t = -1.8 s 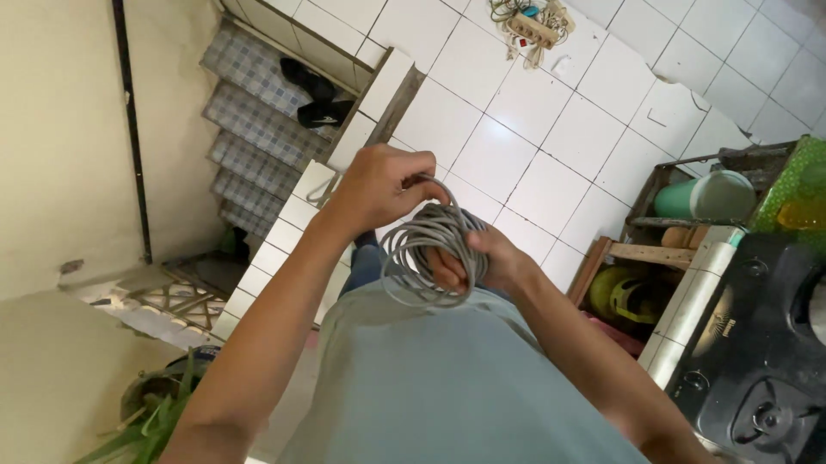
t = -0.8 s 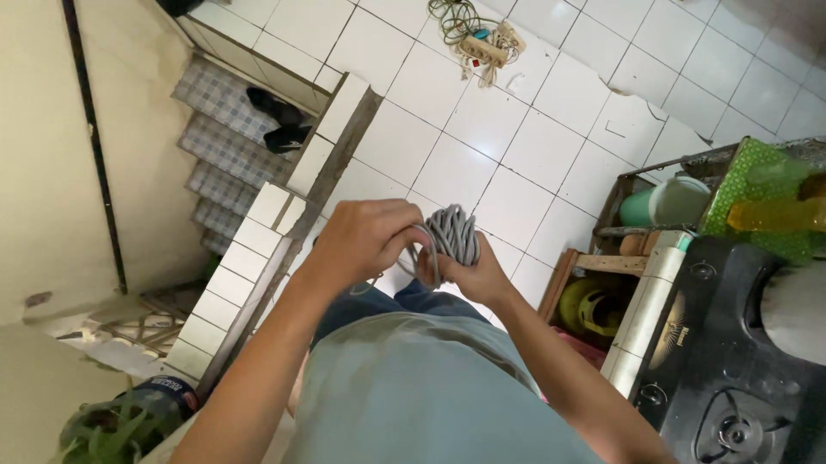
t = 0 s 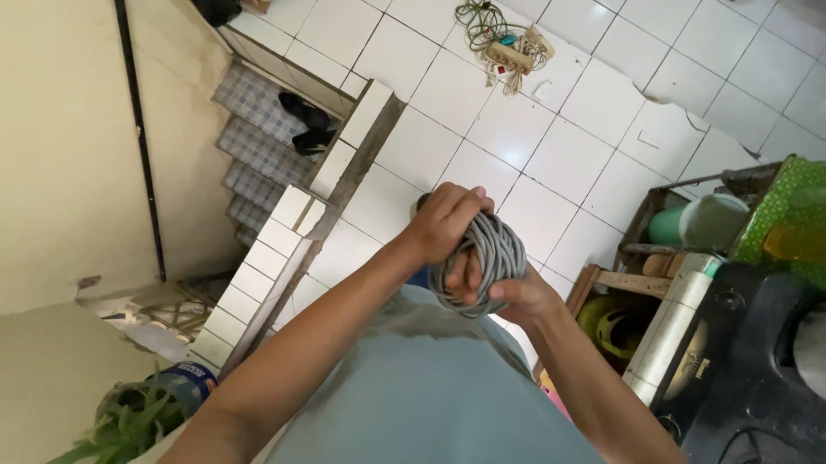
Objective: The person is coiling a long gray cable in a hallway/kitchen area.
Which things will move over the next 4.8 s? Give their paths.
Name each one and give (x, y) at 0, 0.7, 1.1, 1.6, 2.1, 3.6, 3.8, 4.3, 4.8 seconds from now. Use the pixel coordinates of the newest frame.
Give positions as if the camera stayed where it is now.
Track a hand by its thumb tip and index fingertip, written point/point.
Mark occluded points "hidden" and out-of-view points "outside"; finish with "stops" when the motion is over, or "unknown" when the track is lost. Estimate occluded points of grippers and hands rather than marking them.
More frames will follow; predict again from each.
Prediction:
long gray cable: (480, 263) (443, 33) outside outside outside outside outside outside outside
left hand: (483, 207)/(486, 209) (433, 24)/(446, 17) outside outside outside outside outside/(323, 12) outside/(344, 13) outside
right hand: (493, 297)/(474, 283) (485, 19)/(494, 52) outside outside outside outside outside outside outside/(321, 19)

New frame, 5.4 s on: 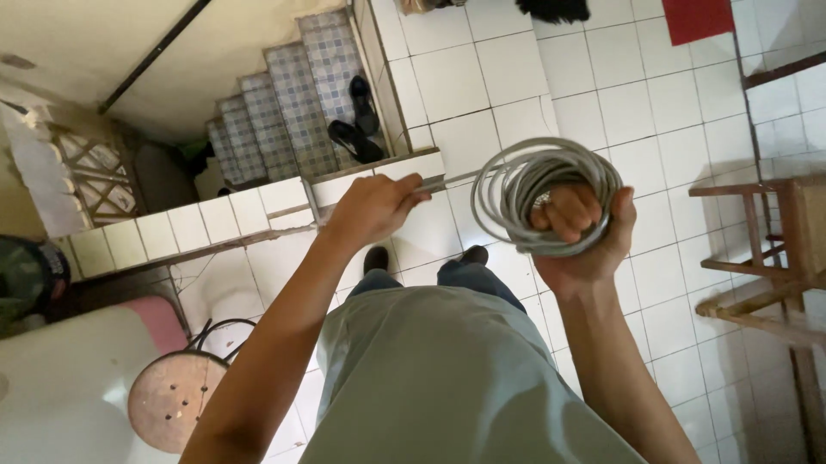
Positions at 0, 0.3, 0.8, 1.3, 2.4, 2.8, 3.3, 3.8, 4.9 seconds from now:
long gray cable: (549, 196) (554, 162) (564, 196) (618, 229) (566, 251) (528, 252) (524, 238) (522, 228) (595, 220)
left hand: (428, 195)/(415, 191) (468, 237)/(459, 225) (486, 240)/(485, 241) (456, 220)/(443, 220) (521, 259)/(524, 225) (550, 289)/(517, 242) (525, 252)/(508, 240) (524, 241)/(519, 234) (585, 224)/(584, 213)
right hand: (632, 198)/(592, 232) (521, 165)/(512, 169) (603, 177)/(591, 190) (684, 230)/(672, 245) (559, 252)/(558, 251) (501, 273)/(500, 262) (487, 279)/(495, 263) (481, 266)/(499, 243) (585, 194)/(575, 181)

